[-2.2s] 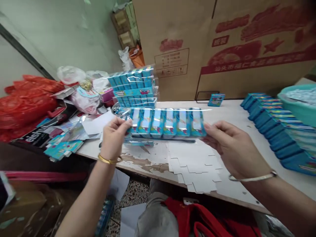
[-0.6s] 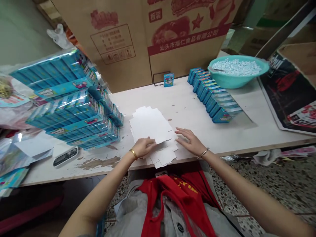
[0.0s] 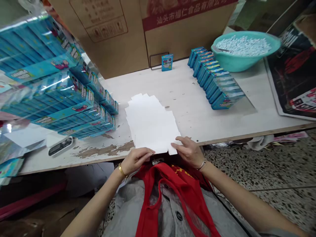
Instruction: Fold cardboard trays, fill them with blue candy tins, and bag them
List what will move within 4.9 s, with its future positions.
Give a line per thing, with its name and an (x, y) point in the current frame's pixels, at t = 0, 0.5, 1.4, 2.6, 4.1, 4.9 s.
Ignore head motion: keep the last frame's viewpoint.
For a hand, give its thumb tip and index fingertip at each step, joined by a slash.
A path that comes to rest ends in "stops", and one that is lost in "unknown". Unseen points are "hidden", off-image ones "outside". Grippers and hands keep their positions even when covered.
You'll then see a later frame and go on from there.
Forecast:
white and blue cardboard tray blank: (158, 130) (158, 137) (158, 129) (153, 117) (154, 129) (152, 129)
left hand: (150, 155)/(155, 156) (144, 155)/(150, 151) (159, 145)/(158, 146) (151, 142)/(145, 128) (153, 120)/(156, 114) (145, 118)/(147, 119)
right hand: (178, 146)/(172, 144) (177, 148)/(175, 151) (174, 153)/(165, 146) (160, 140)/(160, 143) (174, 132)/(162, 126) (167, 124)/(163, 123)

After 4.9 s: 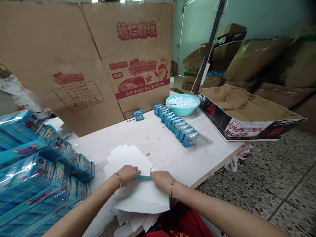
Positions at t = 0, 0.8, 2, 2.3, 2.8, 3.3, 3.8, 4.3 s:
white and blue cardboard tray blank: (143, 192) (150, 187) (152, 182) (152, 182) (152, 184) (151, 185) (151, 181) (154, 184)
left hand: (133, 178)/(135, 178) (139, 174)/(141, 175) (146, 197)/(147, 195) (145, 197)/(146, 199) (147, 197)/(148, 198) (142, 180)/(142, 178) (142, 184)/(143, 177) (140, 207)/(149, 204)
right hand: (157, 179)/(153, 178) (155, 169)/(153, 170) (165, 189)/(165, 189) (163, 192)/(166, 188) (162, 192)/(167, 192) (162, 193)/(166, 192) (161, 198)/(156, 190) (162, 217)/(164, 206)

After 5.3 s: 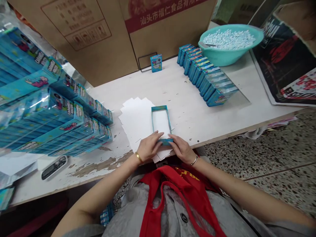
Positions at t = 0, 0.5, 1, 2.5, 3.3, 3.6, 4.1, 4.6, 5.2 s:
white and blue cardboard tray blank: (161, 125) (159, 126) (159, 123) (184, 116) (186, 117) (187, 118) (188, 112) (192, 111) (197, 99)
bunch of blue candy tins: (220, 92) (220, 92) (220, 92) (233, 73) (232, 72) (199, 93) (209, 80) stops
bunch of blue candy tins: (205, 73) (205, 73) (205, 73) (205, 73) (205, 73) (205, 73) (205, 73) (209, 66) (212, 107)
clear plastic bag: hidden hidden hidden (255, 88) (248, 91) stops
thin stack of clear plastic bags: (236, 90) (236, 90) (236, 90) (261, 87) (252, 91) stops
left hand: (162, 143)/(165, 133) (163, 145)/(160, 146) (166, 144)/(161, 145) (222, 89)/(227, 67) (211, 96)/(210, 62) (185, 110)/(189, 86) (220, 74)/(215, 47) (216, 77)/(216, 54) (204, 124)/(209, 84)
right hand: (172, 144)/(167, 137) (166, 144)/(164, 145) (165, 135)/(168, 118) (238, 103)/(232, 114) unknown

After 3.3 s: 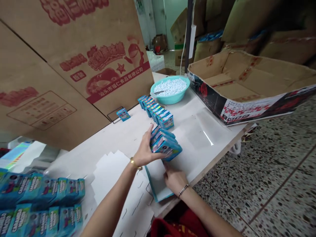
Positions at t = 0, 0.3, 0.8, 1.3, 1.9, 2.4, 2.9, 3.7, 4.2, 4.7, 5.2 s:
white and blue cardboard tray blank: (158, 177) (159, 177) (157, 172) (158, 172) (156, 158) (158, 173) (160, 169) (155, 168) stops
bunch of blue candy tins: (165, 143) (153, 159) (152, 150) stops
bunch of blue candy tins: (162, 117) (162, 117) (162, 117) (165, 115) (162, 178) (160, 174) (165, 172) (155, 174) stops
clear plastic bag: (203, 128) (203, 128) (203, 128) (203, 128) (203, 128) (203, 128) (203, 128) (203, 128) (203, 128) (197, 129) (190, 141)
left hand: (167, 155)/(155, 126) (153, 171)/(150, 144) (171, 127)/(160, 108) (173, 124)/(165, 108) (163, 202)/(152, 159) (163, 191)/(160, 159) (166, 190)/(169, 161) (158, 184)/(164, 162) (165, 187)/(166, 163) (163, 183)/(159, 160) (190, 151)/(185, 149)

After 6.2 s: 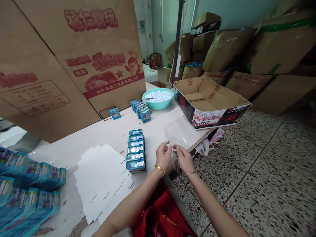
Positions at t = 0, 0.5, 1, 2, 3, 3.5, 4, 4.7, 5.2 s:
white and blue cardboard tray blank: (137, 155) (137, 155) (142, 157) outside (98, 225) (98, 224) (95, 227) (102, 225) outside
bunch of blue candy tins: (136, 138) (136, 138) (138, 139) (88, 219) (99, 196) (99, 196) (95, 200) (101, 196) (94, 206)
bunch of blue candy tins: (136, 158) (136, 158) (141, 158) outside outside outside outside outside outside
clear plastic bag: (172, 151) (158, 135) (153, 145) (116, 177) (108, 166) (106, 167) (102, 170) (107, 171) (101, 193)
right hand: (179, 145)/(174, 145) (161, 147)/(158, 139) (149, 155)/(147, 149) (115, 188)/(114, 194) (115, 180)/(111, 182) (115, 177)/(116, 180) (111, 183)/(111, 188) (119, 190)/(120, 192) (113, 223)/(115, 224)

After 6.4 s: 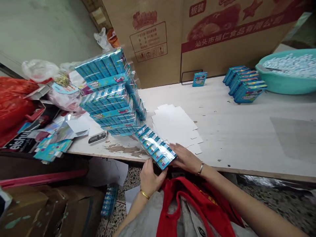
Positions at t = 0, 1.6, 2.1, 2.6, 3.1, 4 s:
white and blue cardboard tray blank: (156, 149) (185, 138) (195, 114) (88, 88) (93, 85) (101, 80)
bunch of blue candy tins: (148, 138) (174, 132) (167, 105) (62, 82) (73, 79) (91, 75)
bunch of blue candy tins: (162, 155) (200, 139) (216, 113) (107, 78) (108, 73) (112, 64)
clear plastic bag: (155, 146) (186, 135) (194, 110) (86, 81) (91, 78) (101, 73)
white die-cut cardboard blank: (174, 124) (174, 124) (174, 124) (174, 124) (174, 124) (184, 119)
left hand: (166, 167)/(158, 161) (166, 128)/(159, 134) (142, 102)/(138, 111) (28, 65)/(27, 71) unknown
right hand: (171, 163)/(167, 145) (217, 139)/(223, 151) (232, 114)/(228, 121) (87, 47)/(104, 59) (114, 57)/(122, 70) (217, 140)/(221, 128)

